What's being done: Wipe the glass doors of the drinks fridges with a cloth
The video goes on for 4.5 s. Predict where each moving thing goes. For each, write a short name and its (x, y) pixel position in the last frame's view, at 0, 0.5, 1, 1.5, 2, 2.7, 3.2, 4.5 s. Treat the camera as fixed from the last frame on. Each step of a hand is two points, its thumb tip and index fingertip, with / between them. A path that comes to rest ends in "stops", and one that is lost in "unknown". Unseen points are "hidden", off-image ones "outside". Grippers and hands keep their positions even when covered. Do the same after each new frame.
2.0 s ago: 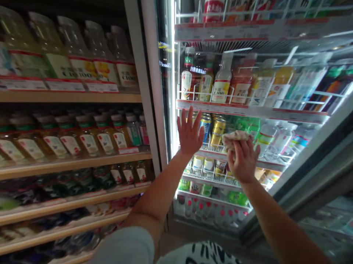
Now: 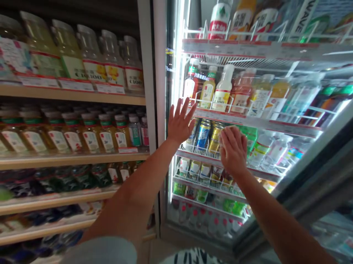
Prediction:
crumpled off-white cleaning cloth: (226, 136) (218, 126) (196, 141) (215, 150) (238, 152) (258, 156) (274, 159) (194, 143)
right hand: (223, 145)/(223, 131) (213, 139)/(213, 124) (195, 154)/(188, 143) (214, 159)/(208, 147) (235, 160)/(233, 148) unknown

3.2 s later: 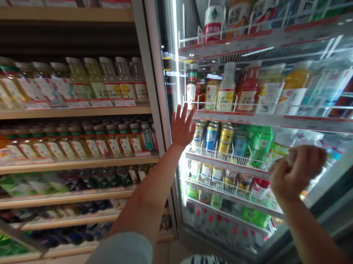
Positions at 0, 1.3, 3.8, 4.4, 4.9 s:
crumpled off-white cleaning cloth: (292, 161) (198, 145) (266, 121) (218, 102) (231, 36)
left hand: (195, 123)/(195, 108) (195, 123)/(194, 108) (201, 84)/(203, 63) stops
right hand: (270, 163)/(281, 149) (199, 153)/(191, 144) (260, 129)/(269, 107) (211, 119)/(205, 101) (221, 60)/(220, 38)

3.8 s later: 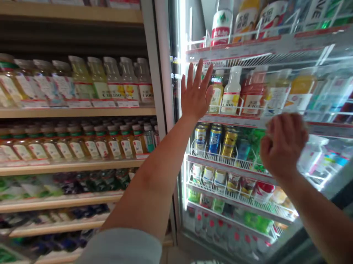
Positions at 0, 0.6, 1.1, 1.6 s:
crumpled off-white cleaning cloth: (276, 125) (227, 105) (245, 39) (253, 37)
right hand: (269, 133)/(279, 112) (220, 123)/(214, 104) (233, 63)/(233, 41) (253, 52)/(243, 38)

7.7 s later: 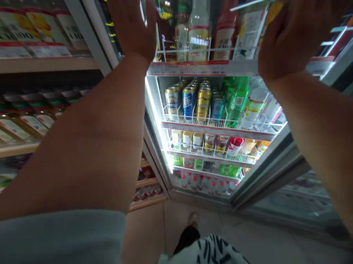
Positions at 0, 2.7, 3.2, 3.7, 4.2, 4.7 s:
right hand: (279, 16)/outside outside unknown

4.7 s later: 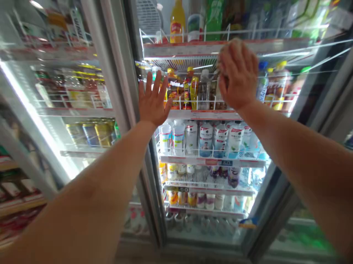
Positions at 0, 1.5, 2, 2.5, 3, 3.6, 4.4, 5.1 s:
crumpled off-white cleaning cloth: (229, 59) (220, 86) (218, 83) (216, 79) (213, 76) (217, 72) stops
left hand: (174, 99)/(168, 77) (172, 96)/(167, 77) (171, 96)/(166, 77) (172, 131)/(168, 116) (181, 169)/(182, 158) (184, 172)/(186, 163) (218, 190)/(231, 187) (174, 96)/(172, 75)
right hand: (222, 76)/(221, 55) (220, 86)/(212, 72) unknown

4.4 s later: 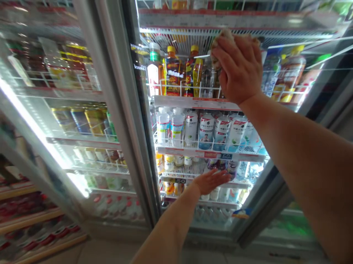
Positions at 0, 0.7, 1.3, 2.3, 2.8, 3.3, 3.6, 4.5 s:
crumpled off-white cleaning cloth: (228, 47) (229, 47) hidden (188, 43) (198, 63) (198, 66) (203, 77) (209, 93)
left hand: (215, 183)/(229, 180) (175, 78)/(173, 50) (187, 88)/(187, 59) (195, 60)/(200, 27) (199, 74)/(206, 52) (190, 75)/(205, 61) (194, 90)/(209, 76) (205, 98)/(221, 89)
right hand: (223, 69)/(211, 50) (219, 71)/(209, 52) (187, 62)/(173, 16) (231, 75)/(244, 38) (231, 75)/(243, 38) (232, 74)/(245, 38) (233, 74)/(245, 38) (241, 73)/(240, 45)

